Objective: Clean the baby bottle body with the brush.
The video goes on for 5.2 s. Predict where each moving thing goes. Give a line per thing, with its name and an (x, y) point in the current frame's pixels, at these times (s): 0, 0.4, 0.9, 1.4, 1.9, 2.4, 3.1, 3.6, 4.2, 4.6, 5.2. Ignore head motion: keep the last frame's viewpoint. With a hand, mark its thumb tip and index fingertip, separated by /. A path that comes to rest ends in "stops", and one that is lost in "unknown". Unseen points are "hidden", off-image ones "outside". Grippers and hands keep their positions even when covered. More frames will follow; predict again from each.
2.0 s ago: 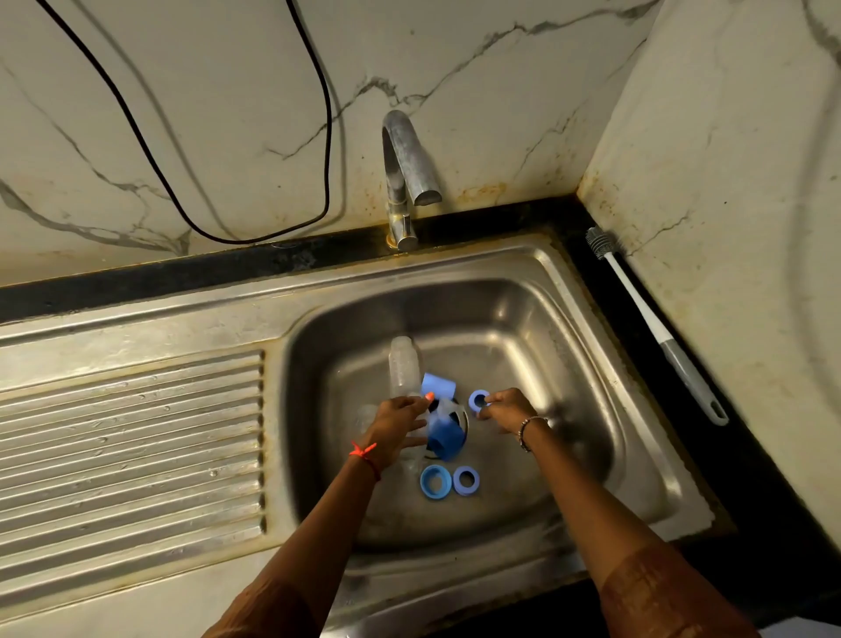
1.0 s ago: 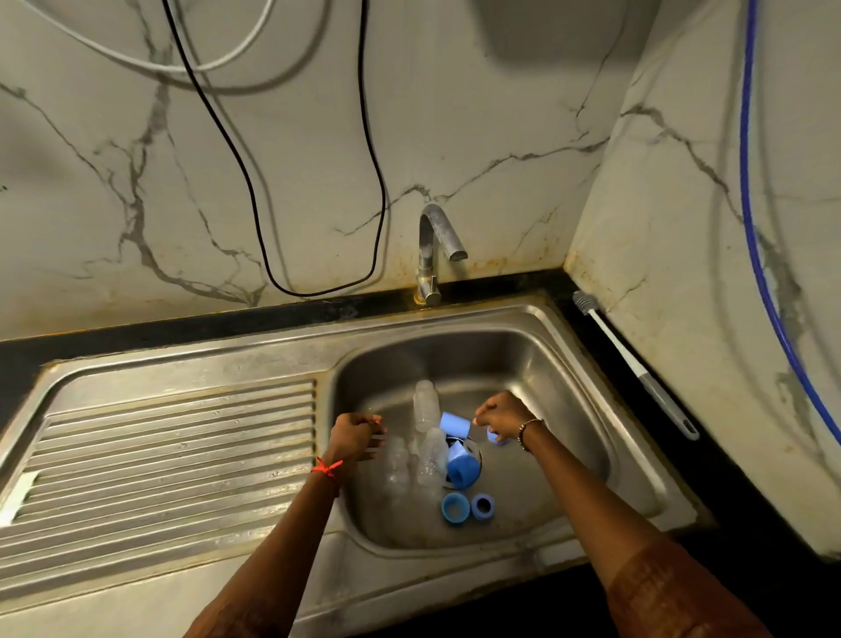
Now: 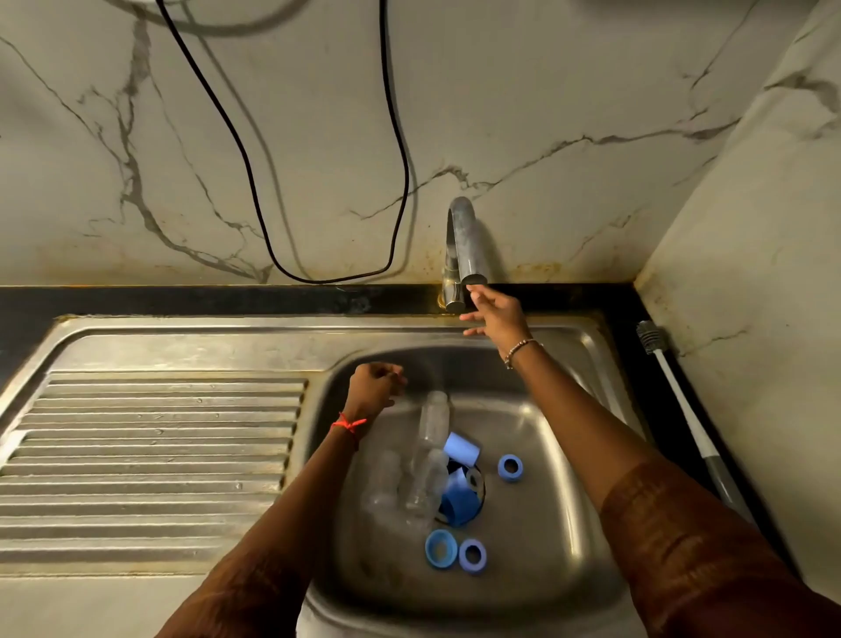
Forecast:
white and grey bottle brush: (698, 433) (698, 433) (698, 433) (698, 433) (698, 433) (669, 408) (489, 372) (502, 408) (490, 413) (485, 418) (518, 454)
left hand: (393, 374)/(404, 374) (404, 359)/(413, 363) (407, 368)/(416, 370) (403, 373)/(412, 377) (400, 388)/(410, 392) (406, 406)/(417, 408) (378, 423)/(390, 428) (371, 431)/(383, 435) (385, 421)/(393, 422) (478, 483)/(493, 467) (516, 496)/(528, 516)
right hand: (472, 296)/(470, 286) (458, 293)/(450, 293) (455, 290)/(446, 296) (453, 290)/(446, 293) (589, 350)/(594, 339) (660, 387)/(666, 387) (480, 355)/(478, 373) (484, 362)/(477, 367) (471, 331)/(461, 338) (482, 332)/(467, 344) (513, 472)/(520, 483)

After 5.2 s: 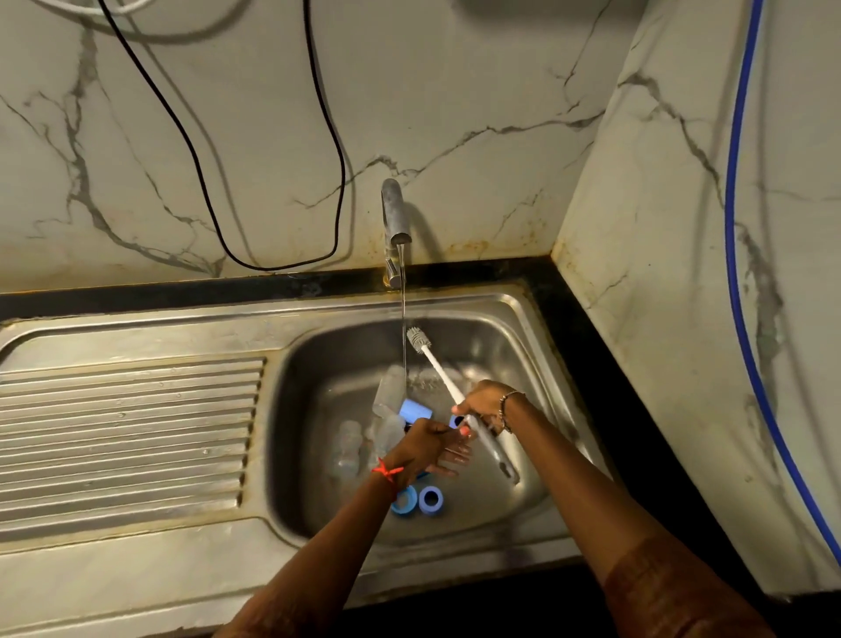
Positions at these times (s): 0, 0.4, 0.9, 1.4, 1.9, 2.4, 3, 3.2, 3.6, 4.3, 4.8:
white and grey bottle brush: (460, 400) (476, 344) (476, 323) (472, 330) (482, 336) (498, 341) (507, 354) (509, 361) (503, 404) (506, 408) (503, 415)
clear baby bottle body: (389, 391) (389, 391) (394, 383) (398, 364) (401, 333) (413, 317) (398, 327) (394, 368) (372, 448) (340, 382) (333, 369)
left hand: (458, 429)/(468, 443) (398, 407)/(401, 415) (402, 388)/(389, 381) (410, 380)/(388, 358) (400, 340)/(412, 320) (413, 308)/(423, 309) (406, 336)/(398, 306) (409, 358)/(400, 348) (371, 444)/(361, 441) (339, 374)/(340, 367) (327, 362)/(323, 341)
right hand: (456, 412)/(461, 418) (479, 376)/(483, 365) (480, 354)/(486, 332) (479, 363)/(479, 364) (490, 368)/(491, 372) (503, 372)/(503, 378) (512, 382)/(514, 388) (516, 388)/(517, 392) (518, 427)/(531, 431) (535, 422)/(530, 411) (536, 428)/(527, 412)

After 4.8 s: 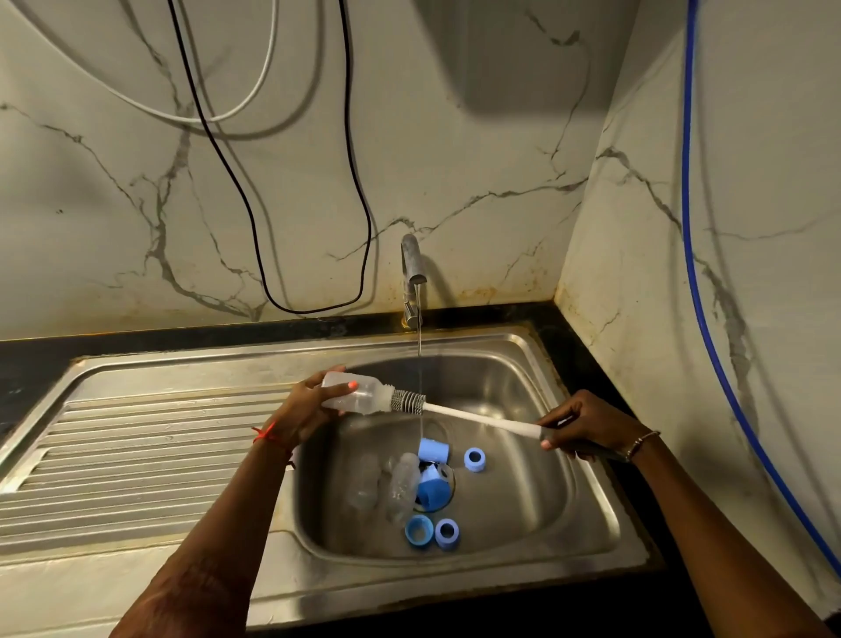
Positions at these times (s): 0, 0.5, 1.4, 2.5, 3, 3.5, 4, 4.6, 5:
white and grey bottle brush: (507, 425) (470, 404) (452, 403) (442, 400) (437, 406) (430, 409) (419, 412) (413, 404) (416, 404)
clear baby bottle body: (357, 393) (370, 368) (355, 361) (344, 375) (338, 379) (334, 386) (329, 361) (331, 347) (321, 346)
left hand: (353, 386)/(349, 369) (358, 366)/(344, 354) (342, 358)/(340, 361) (338, 360)/(331, 369) (334, 363)/(326, 370) (331, 368)/(319, 380) (322, 343)/(327, 353) (321, 337)/(329, 338) (307, 325)/(316, 329)
right hand: (541, 443)/(532, 430) (497, 426)/(490, 406) (482, 424)/(481, 409) (465, 425)/(468, 408) (462, 420)/(468, 403) (451, 422)/(462, 430) (440, 427)/(433, 425) (432, 417)/(423, 424) (441, 422)/(433, 420)

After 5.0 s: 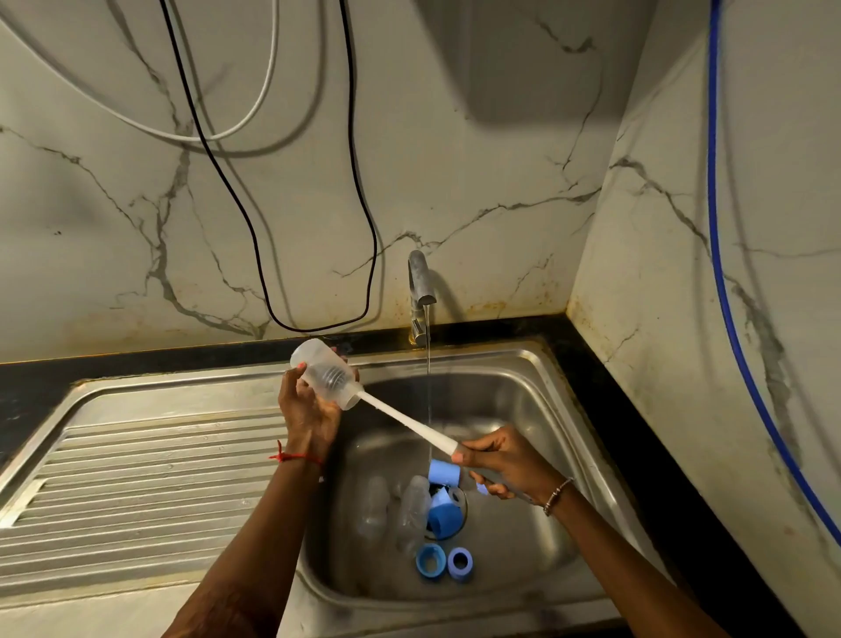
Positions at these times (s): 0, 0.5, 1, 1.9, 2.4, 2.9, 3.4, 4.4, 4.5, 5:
white and grey bottle brush: (427, 433) (431, 432) (438, 446) (464, 428) (477, 430) (483, 435) (483, 435) (486, 416) (485, 417) (473, 417)
clear baby bottle body: (326, 372) (343, 374) (331, 379) (335, 373) (331, 377) (333, 381) (355, 393) (366, 400) stops
left hand: (311, 352)/(321, 352) (321, 362)/(335, 357) (330, 356)/(330, 363) (327, 360)/(317, 372) (324, 364)/(312, 379) (324, 371)/(316, 383) (344, 373)/(356, 379) (352, 374)/(377, 385) (357, 374)/(375, 382) (355, 383)/(379, 393)
right hand: (454, 453)/(445, 450) (452, 449)/(452, 460) (471, 466)/(468, 479) (494, 442)/(498, 449) (503, 441)/(515, 445) (513, 449)/(537, 470) (518, 458)/(525, 464) (512, 439)/(528, 452) (512, 438)/(531, 455) (498, 440)/(518, 460)

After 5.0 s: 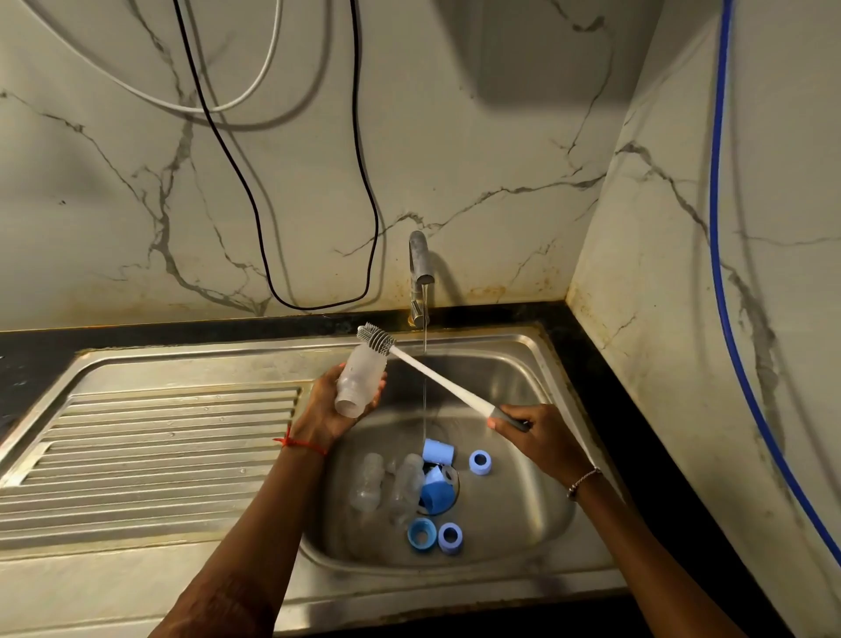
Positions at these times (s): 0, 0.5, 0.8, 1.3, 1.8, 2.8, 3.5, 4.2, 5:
white and grey bottle brush: (467, 396) (445, 402) (432, 412) (444, 390) (440, 392) (429, 408) (429, 420) (441, 393) (439, 375)
clear baby bottle body: (360, 379) (344, 380) (339, 378) (339, 374) (329, 378) (320, 378) (312, 377) (330, 376) (339, 369)
left hand: (352, 359)/(376, 370) (335, 359)/(359, 367) (330, 363)/(356, 368) (331, 352)/(359, 365) (319, 362)/(347, 369) (310, 360)/(338, 365) (305, 347)/(336, 358) (323, 363)/(348, 357) (355, 384)/(341, 340)
right hand: (490, 419)/(508, 438) (476, 422)/(474, 422) (469, 431)/(467, 427) (470, 414)/(476, 425) (468, 417)/(467, 419) (463, 429)/(458, 418) (457, 437)/(459, 442) (467, 416)/(471, 434) (463, 393)/(464, 392)

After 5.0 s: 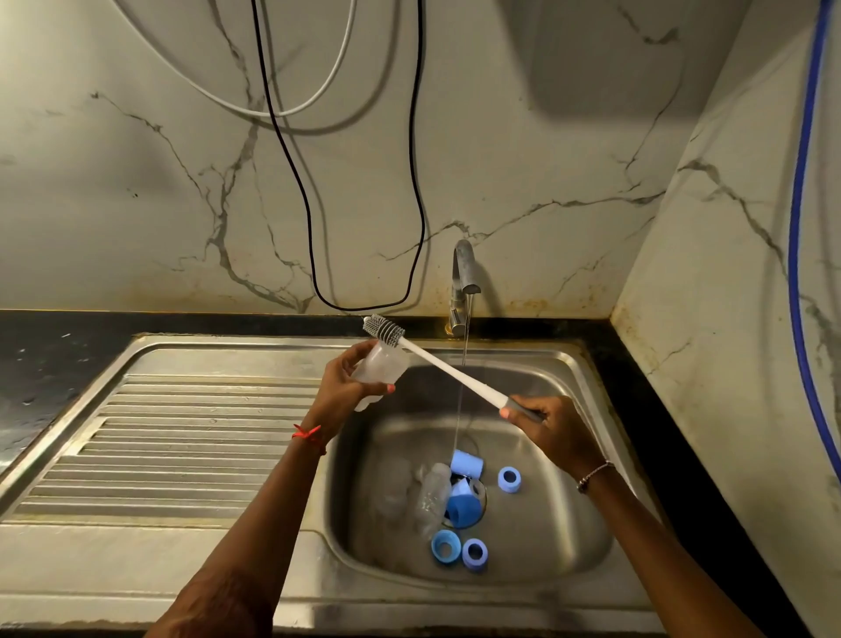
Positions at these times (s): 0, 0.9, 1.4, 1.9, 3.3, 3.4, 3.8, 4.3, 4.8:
white and grey bottle brush: (478, 387) (474, 393) (470, 390) (475, 388) (488, 411) (483, 417) (457, 428) (460, 427) (466, 429)
clear baby bottle body: (378, 372) (379, 367) (378, 370) (377, 365) (362, 369) (359, 368) (372, 374) (373, 373) (361, 369)
left hand: (393, 389)/(382, 344) (400, 379)/(376, 340) (398, 383)/(373, 345) (395, 383)/(370, 342) (371, 368)/(345, 352) (371, 367)/(340, 351) (393, 380)/(359, 352) (394, 367)/(350, 355) (382, 372)/(351, 354)
right hand: (502, 408)/(503, 407) (496, 412)/(498, 426) (491, 409)/(512, 432) (498, 407)/(501, 419) (508, 432)/(520, 464) (504, 437)/(512, 466) (477, 445)/(488, 475) (483, 447)/(491, 472) (489, 446)/(494, 472)

